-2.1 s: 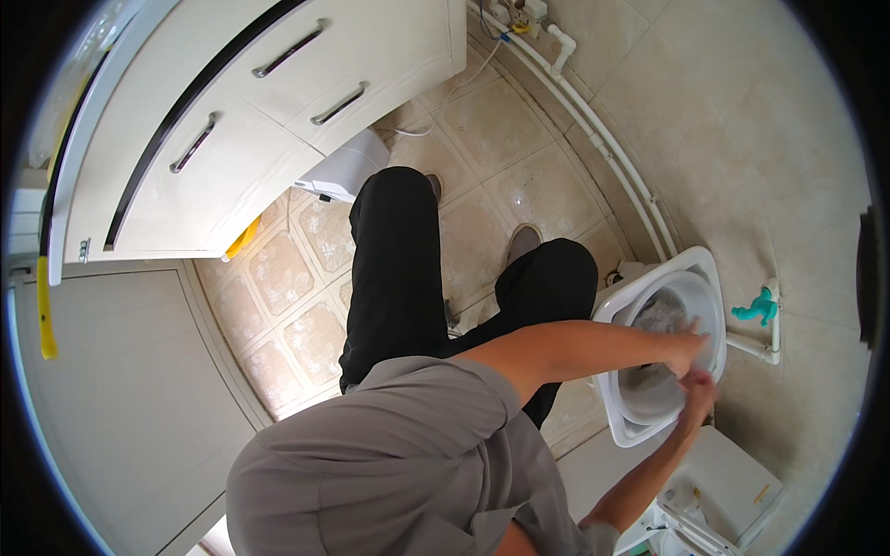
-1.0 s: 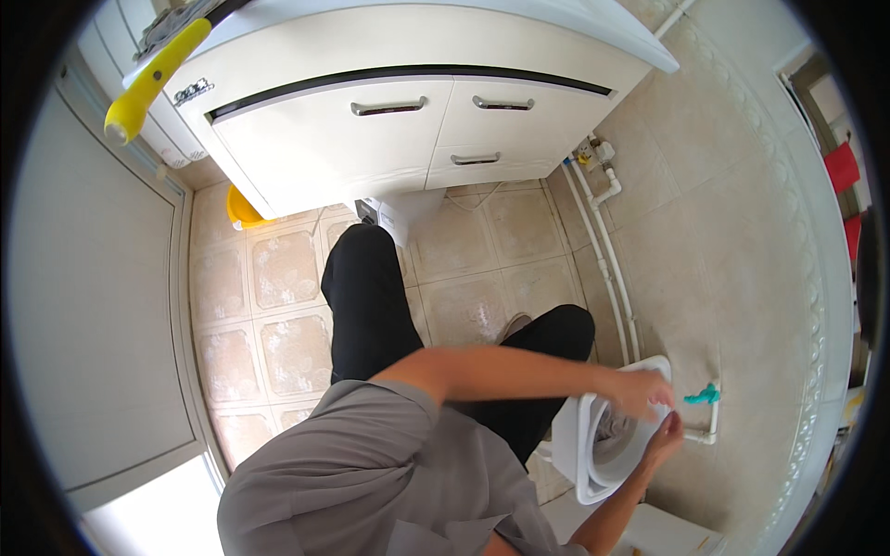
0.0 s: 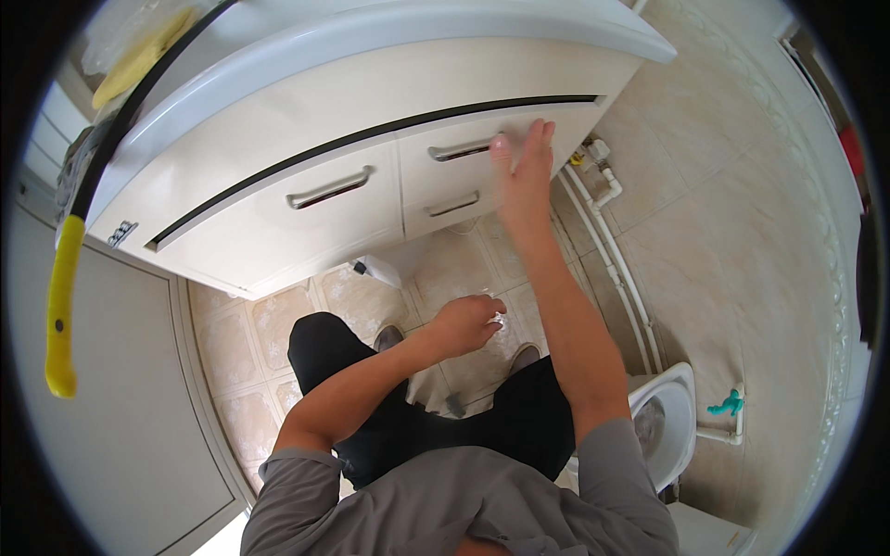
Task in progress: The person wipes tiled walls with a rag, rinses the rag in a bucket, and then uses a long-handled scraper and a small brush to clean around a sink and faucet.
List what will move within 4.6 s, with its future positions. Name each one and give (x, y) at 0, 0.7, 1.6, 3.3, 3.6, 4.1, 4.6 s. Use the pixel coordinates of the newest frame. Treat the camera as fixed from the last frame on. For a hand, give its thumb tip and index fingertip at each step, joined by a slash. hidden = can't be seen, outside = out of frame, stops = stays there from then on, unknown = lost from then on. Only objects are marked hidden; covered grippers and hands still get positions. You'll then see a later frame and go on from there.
long black and yellow scraper: (122, 122) (122, 122) (122, 122) (176, 64) (164, 31) outside outside
left hand: (498, 324)/(501, 312) (465, 352)/(471, 338) (475, 356)/(486, 338) unknown
right hand: (496, 143)/(538, 124) (400, 228)/(387, 190) (483, 318)/(473, 303) (228, 27)/(260, 32) (238, 17)/(246, 22) outside outside

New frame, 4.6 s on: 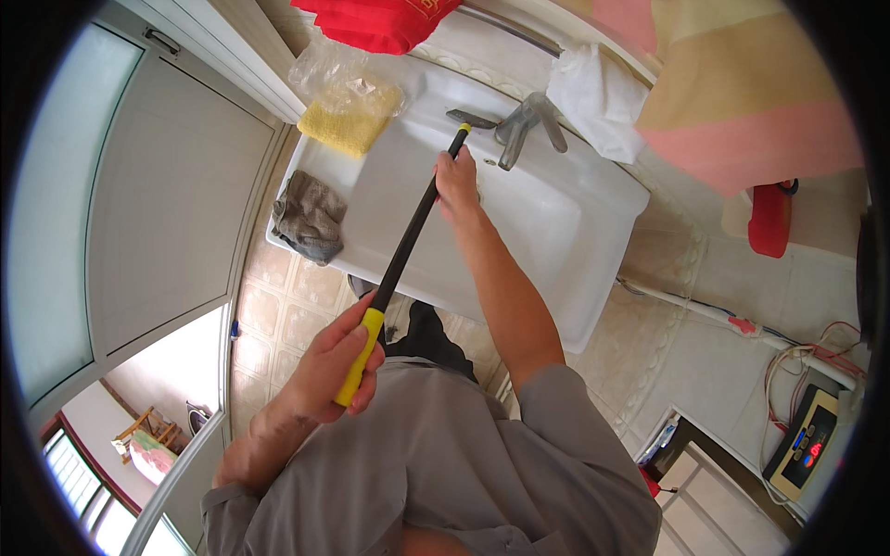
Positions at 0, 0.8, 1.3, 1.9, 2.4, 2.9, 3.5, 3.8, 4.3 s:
long black and yellow scraper: (402, 256) (406, 247) (397, 254) (402, 243) (380, 262) (382, 263) (378, 243) (385, 252) (372, 235)
left hand: (361, 332)/(374, 300) (365, 316)/(377, 287) (351, 328)/(365, 299) (353, 314)/(367, 284) (328, 339)/(341, 309) (329, 337)/(344, 311) (303, 301)/(323, 284) (310, 311)/(333, 290) (291, 287)/(313, 271)

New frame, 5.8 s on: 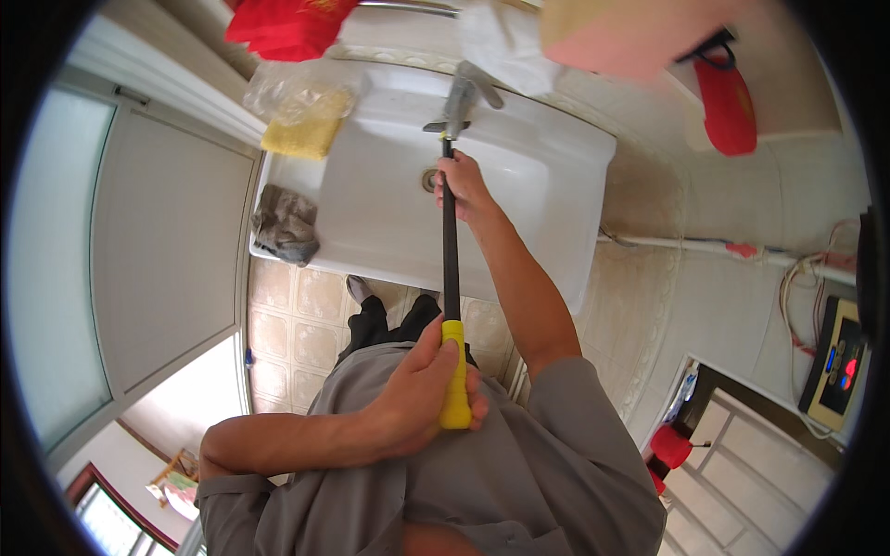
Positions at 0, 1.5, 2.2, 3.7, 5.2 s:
long black and yellow scraper: (451, 257) (502, 250) (534, 261) (580, 215) (481, 242)
left hand: (455, 344)/(455, 317) (544, 327)/(548, 330) (461, 214)/(483, 180) (366, 288)/(364, 265) (514, 319)/(503, 318)
right hand: (437, 164)/(442, 163) (469, 164)/(471, 162) (478, 182)/(481, 189) (500, 149)/(504, 151) (472, 155)/(471, 155)

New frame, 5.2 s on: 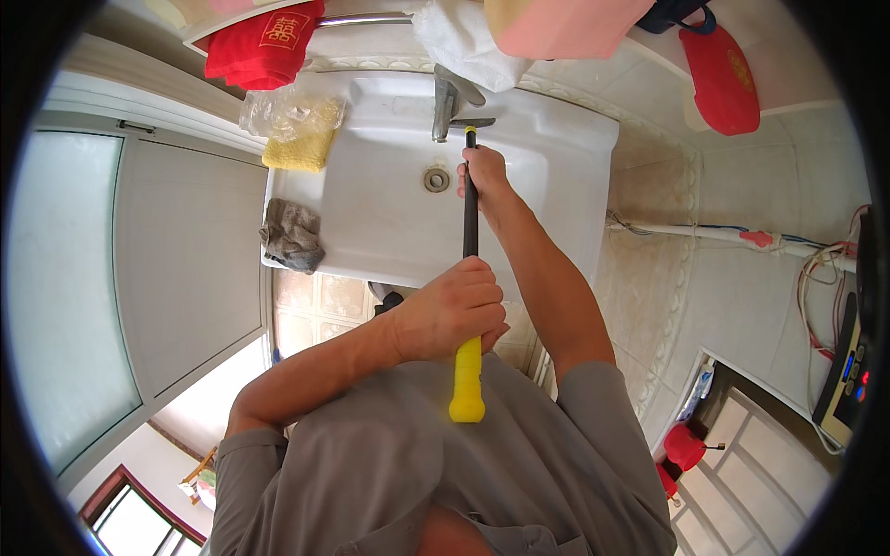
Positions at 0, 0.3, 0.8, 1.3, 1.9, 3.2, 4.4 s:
long black and yellow scraper: (470, 243) (468, 242) (468, 240) (461, 239) (436, 233) (496, 247) (475, 245)
left hand: (497, 324)/(481, 324) (495, 329)/(478, 329) (495, 324)/(479, 324) (480, 322)/(464, 320) (437, 308)/(426, 309) (513, 363)/(511, 356) (517, 331)/(493, 335)
right hand: (465, 153)/(464, 153) (463, 155)/(463, 156) (464, 148)/(463, 148) (464, 149)/(463, 150) (459, 145)/(456, 146) (494, 147)/(487, 150) (468, 153)/(473, 153)

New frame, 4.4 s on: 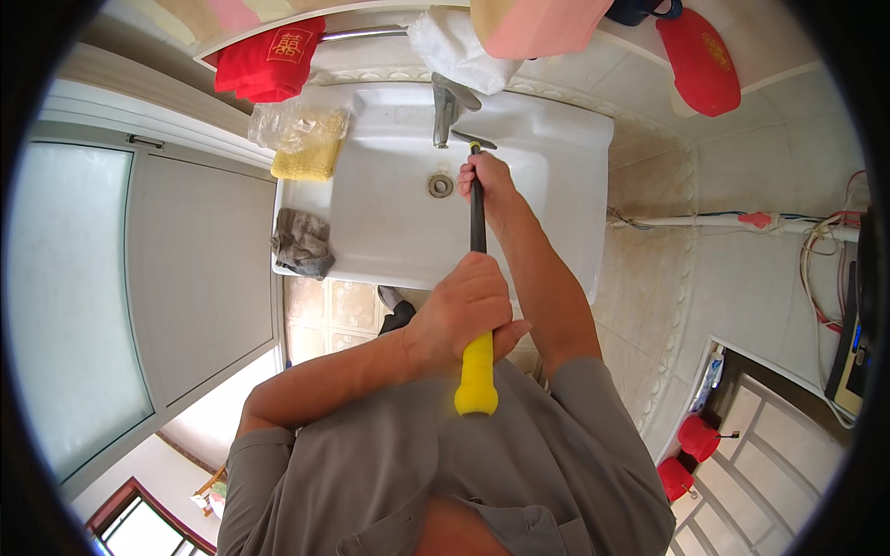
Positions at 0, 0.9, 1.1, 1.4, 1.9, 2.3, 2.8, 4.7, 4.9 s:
long black and yellow scraper: (478, 242) (484, 226) (484, 222) (482, 214) (480, 216) (486, 224) (531, 227) (618, 143) (621, 144)
left hand: (520, 317)/(497, 319) (518, 302)/(497, 307) (525, 299)/(504, 301) (527, 283)/(507, 288) (523, 283)/(505, 288) (534, 315)/(510, 309) (542, 337)/(558, 321) (371, 316)/(367, 299) (372, 318)/(369, 300)
right hand: (469, 157)/(474, 156) (477, 147)/(481, 143) (474, 142)/(478, 140) (473, 141)/(475, 138) (470, 141)/(472, 141) (471, 140)/(473, 142) (503, 136)/(504, 139) (546, 115)/(557, 122) (546, 114)/(558, 122)

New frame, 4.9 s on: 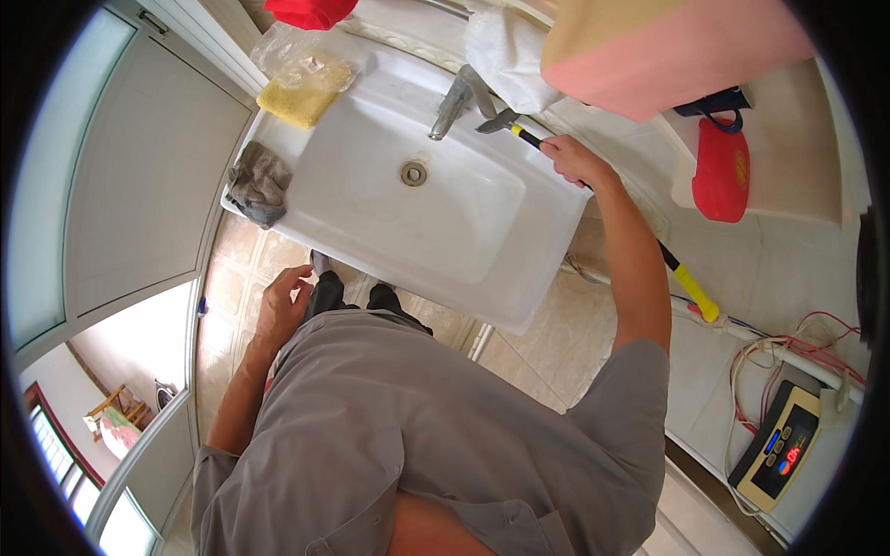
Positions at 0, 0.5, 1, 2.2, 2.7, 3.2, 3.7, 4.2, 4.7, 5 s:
long black and yellow scraper: (606, 203) (607, 198) (605, 198) (608, 204) (583, 249) (488, 314) (486, 322) (490, 272) (480, 247) (492, 292)
left hand: (307, 286)/(310, 267) (302, 286)/(303, 267) (298, 282)/(299, 263) (300, 286)/(300, 267) (333, 268)/(336, 256) (473, 135)/(490, 108) (465, 137)/(494, 116) (420, 206)/(408, 217) (403, 255)/(403, 254) (392, 255)/(388, 264)
right hand: (548, 148)/(556, 159) (547, 146)/(553, 158) (546, 146)/(553, 158) (545, 151)/(554, 163) (536, 193)/(540, 205) (492, 281)/(487, 272) (489, 294)/(488, 282) (506, 211)/(502, 200) (494, 180)/(490, 184) (486, 223)/(474, 223)

